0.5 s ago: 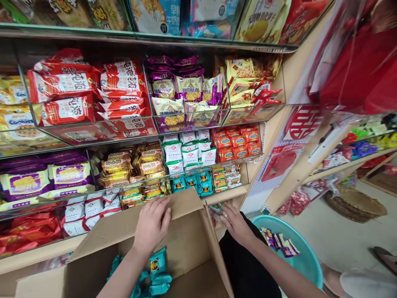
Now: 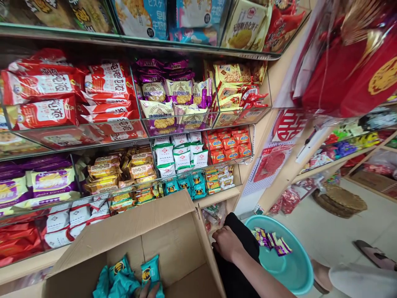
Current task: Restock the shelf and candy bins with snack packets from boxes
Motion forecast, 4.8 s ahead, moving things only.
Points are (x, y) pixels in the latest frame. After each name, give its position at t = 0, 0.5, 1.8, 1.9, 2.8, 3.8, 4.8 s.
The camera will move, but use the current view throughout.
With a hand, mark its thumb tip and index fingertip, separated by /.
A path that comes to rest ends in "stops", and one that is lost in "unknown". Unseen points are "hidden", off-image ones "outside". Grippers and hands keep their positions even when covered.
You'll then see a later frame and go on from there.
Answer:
teal snack packet: (161, 271) (174, 272) (185, 257) (186, 255) (210, 213) (195, 188) (194, 189)
open cardboard box: (133, 257) (133, 257) (133, 257) (133, 257) (136, 276) (141, 272) (144, 268)
right hand: (215, 242)/(216, 241) (213, 229)/(211, 233) (190, 275)/(186, 254) (194, 267)/(187, 250) (217, 220)/(213, 208) (197, 180)/(195, 177) (194, 182)/(194, 175)

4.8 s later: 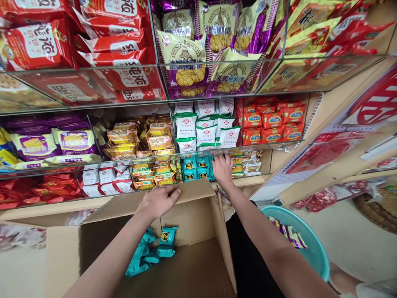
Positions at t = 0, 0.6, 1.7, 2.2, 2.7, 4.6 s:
open cardboard box: (155, 244) (155, 242) (156, 244) (153, 242) (157, 226) (153, 232)
right hand: (213, 161)/(214, 154) (217, 156)/(214, 155) (206, 158)/(211, 153) (203, 163)/(207, 155) (198, 160)/(204, 156) (205, 151)/(208, 153)

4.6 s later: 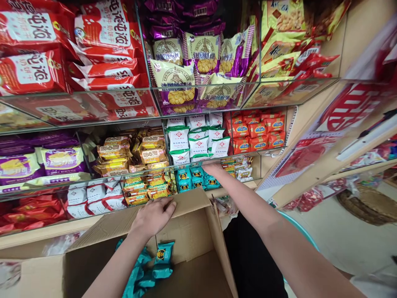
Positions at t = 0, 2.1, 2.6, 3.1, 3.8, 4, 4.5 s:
teal snack packet: (164, 253) hidden (194, 246) (209, 252) (206, 252) stops
open cardboard box: (149, 252) (147, 242) stops
right hand: (199, 160)/(202, 162) (224, 226)/(227, 225) (231, 210)/(226, 212) (217, 226)/(221, 243) (221, 232)/(220, 244) (221, 232)/(220, 244) (222, 235)/(217, 236)

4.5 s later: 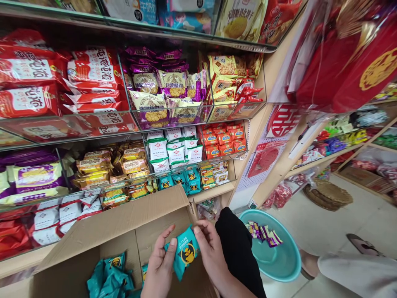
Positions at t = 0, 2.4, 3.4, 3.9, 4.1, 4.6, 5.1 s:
teal snack packet: (145, 273) (145, 273) (145, 273) (151, 279) (154, 282) (159, 264) (185, 245)
open cardboard box: (129, 251) (132, 248) (130, 258) (115, 278) stops
left hand: (178, 238)/(174, 226) (159, 209)/(158, 207) (159, 209)/(158, 209) (158, 260)/(169, 247) (148, 286)/(161, 259) (161, 265)/(163, 264) (181, 243)/(189, 245)
right hand: (198, 229)/(195, 231) (170, 174)/(167, 172) (171, 181)/(174, 182) (204, 207)/(199, 203) (218, 243)/(214, 244) (206, 241)/(202, 240) (195, 231)/(194, 233)

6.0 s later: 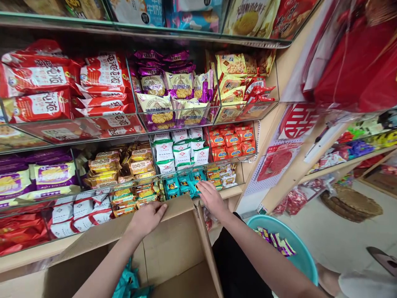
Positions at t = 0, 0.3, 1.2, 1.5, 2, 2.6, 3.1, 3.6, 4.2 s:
teal snack packet: (200, 187) (193, 175) hidden hidden hidden (194, 188) (196, 189) (195, 187) (195, 183)
open cardboard box: (136, 257) (136, 258) (137, 269) (136, 269) (136, 270) (136, 272) (137, 273) (137, 273) (136, 264)
right hand: (200, 193)/(195, 184) (192, 179)/(190, 173) (191, 174)/(192, 173) (189, 181)/(189, 174) (185, 182)/(186, 175) (192, 183)/(191, 175) (193, 182)/(192, 171) (196, 182)/(192, 178) (194, 188)/(191, 179)

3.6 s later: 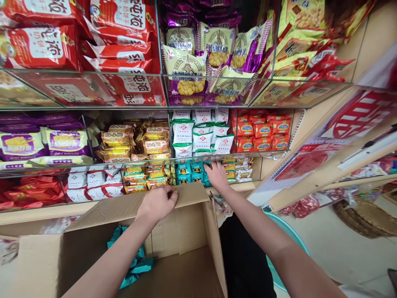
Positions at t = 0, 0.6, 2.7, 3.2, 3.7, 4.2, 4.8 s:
open cardboard box: (143, 247) (142, 238) (147, 224) stops
right hand: (209, 170)/(205, 165) (206, 176)/(203, 166) (223, 228)/(223, 230) unknown

